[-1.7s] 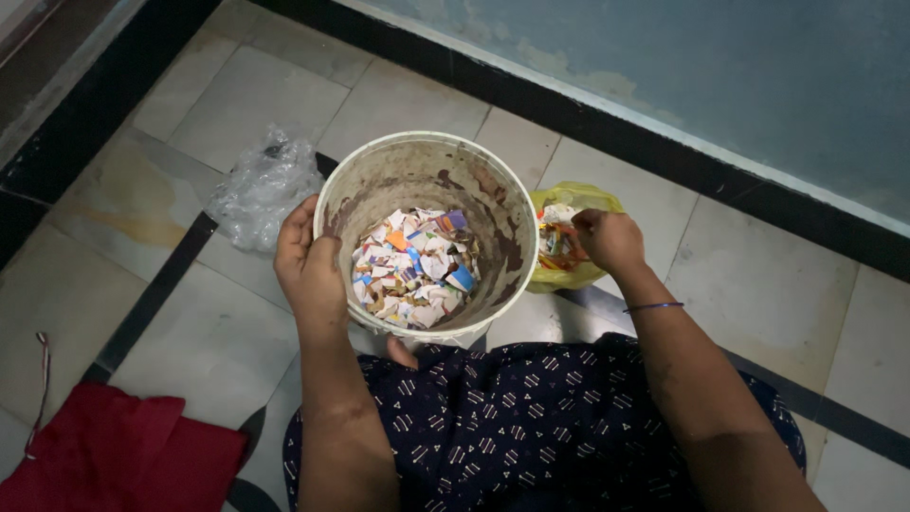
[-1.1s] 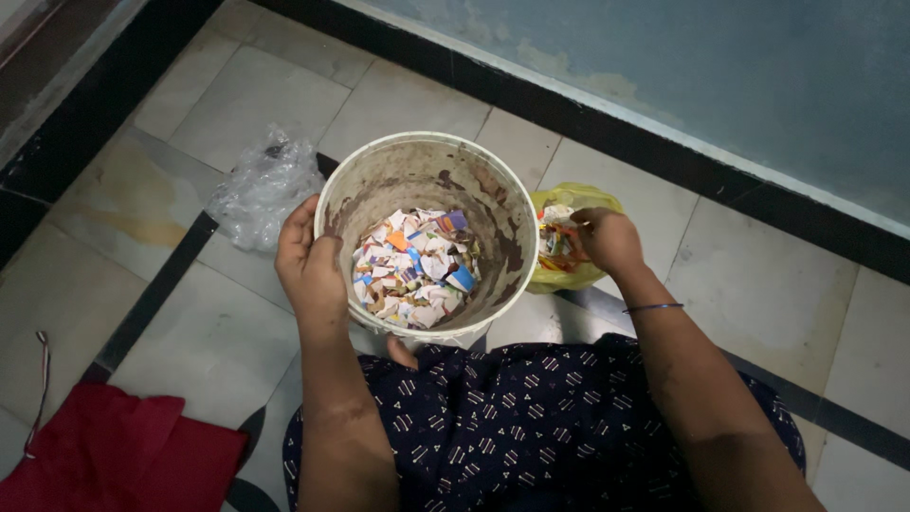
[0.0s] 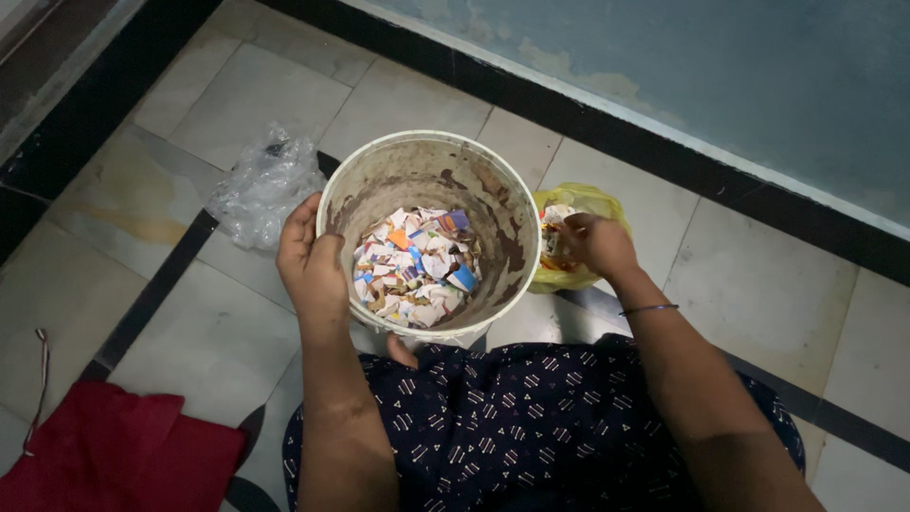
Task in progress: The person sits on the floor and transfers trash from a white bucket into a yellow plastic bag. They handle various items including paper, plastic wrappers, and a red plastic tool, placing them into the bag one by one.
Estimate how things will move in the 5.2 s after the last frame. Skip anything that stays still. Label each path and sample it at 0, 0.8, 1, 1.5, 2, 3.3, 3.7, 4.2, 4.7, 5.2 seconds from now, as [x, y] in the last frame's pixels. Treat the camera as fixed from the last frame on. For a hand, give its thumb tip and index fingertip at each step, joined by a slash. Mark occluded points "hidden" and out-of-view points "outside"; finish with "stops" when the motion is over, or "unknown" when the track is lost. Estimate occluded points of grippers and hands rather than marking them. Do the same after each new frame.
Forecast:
white bucket: [428, 235] [427, 235] [428, 237] [430, 237] [438, 242] [425, 260] [428, 261] [430, 259] [432, 240] [431, 238]
small white paper scrap: hidden hidden hidden hidden hidden hidden hidden hidden [600, 208] [557, 237]
left hand: [333, 236]/[322, 195] [332, 238]/[321, 197] [332, 239]/[320, 199] [334, 239]/[322, 198] [346, 238]/[337, 194] [372, 236]/[363, 189] [374, 239]/[369, 191] [375, 231]/[360, 187] [341, 234]/[331, 194] [337, 233]/[324, 195]
right hand: [562, 232]/[569, 225] [564, 234]/[567, 228] [563, 231]/[570, 221] [585, 218]/[578, 212] [587, 200]/[584, 188] [429, 236]/[429, 231] [433, 238]/[433, 233] [459, 223]/[459, 213] [606, 215]/[609, 213] [560, 246]/[565, 234]

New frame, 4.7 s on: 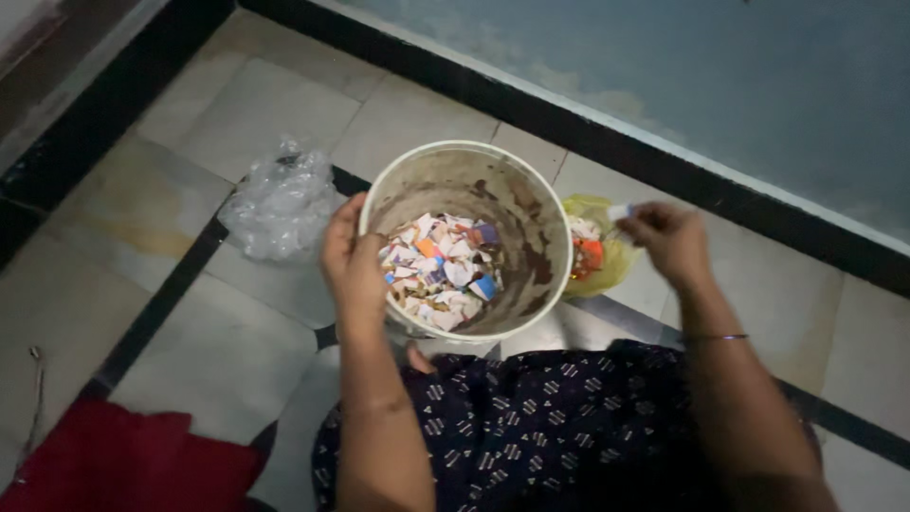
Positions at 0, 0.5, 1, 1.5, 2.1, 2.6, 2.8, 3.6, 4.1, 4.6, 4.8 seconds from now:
white bucket: [464, 242] [461, 241] [464, 242] [480, 248] [463, 265] [488, 253] [484, 249] [462, 237] [469, 232] [474, 243] [474, 240]
small white paper scrap: [619, 213] [570, 242] hidden hidden hidden hidden hidden hidden hidden hidden hidden
crumpled white paper scraps: hidden hidden hidden hidden hidden [505, 234] [576, 224] [600, 231] [600, 231] hidden hidden
left hand: [374, 236]/[365, 196] [371, 234]/[358, 197] [373, 238]/[361, 197] [399, 228]/[388, 187] [416, 237]/[412, 191] [413, 231]/[409, 185] [403, 234]/[393, 188] [371, 240]/[360, 194] [390, 251]/[366, 188] [391, 245]/[368, 190] [391, 243]/[367, 190]
right hand: [625, 220]/[627, 217] [573, 251]/[577, 239] [580, 231]/[585, 222] [590, 193]/[593, 177] [454, 264]/[459, 249] [510, 247]/[516, 233] [590, 225]/[593, 217] [611, 229]/[609, 220] [576, 260]/[563, 238] [605, 228]/[603, 208] [617, 234]/[619, 213]

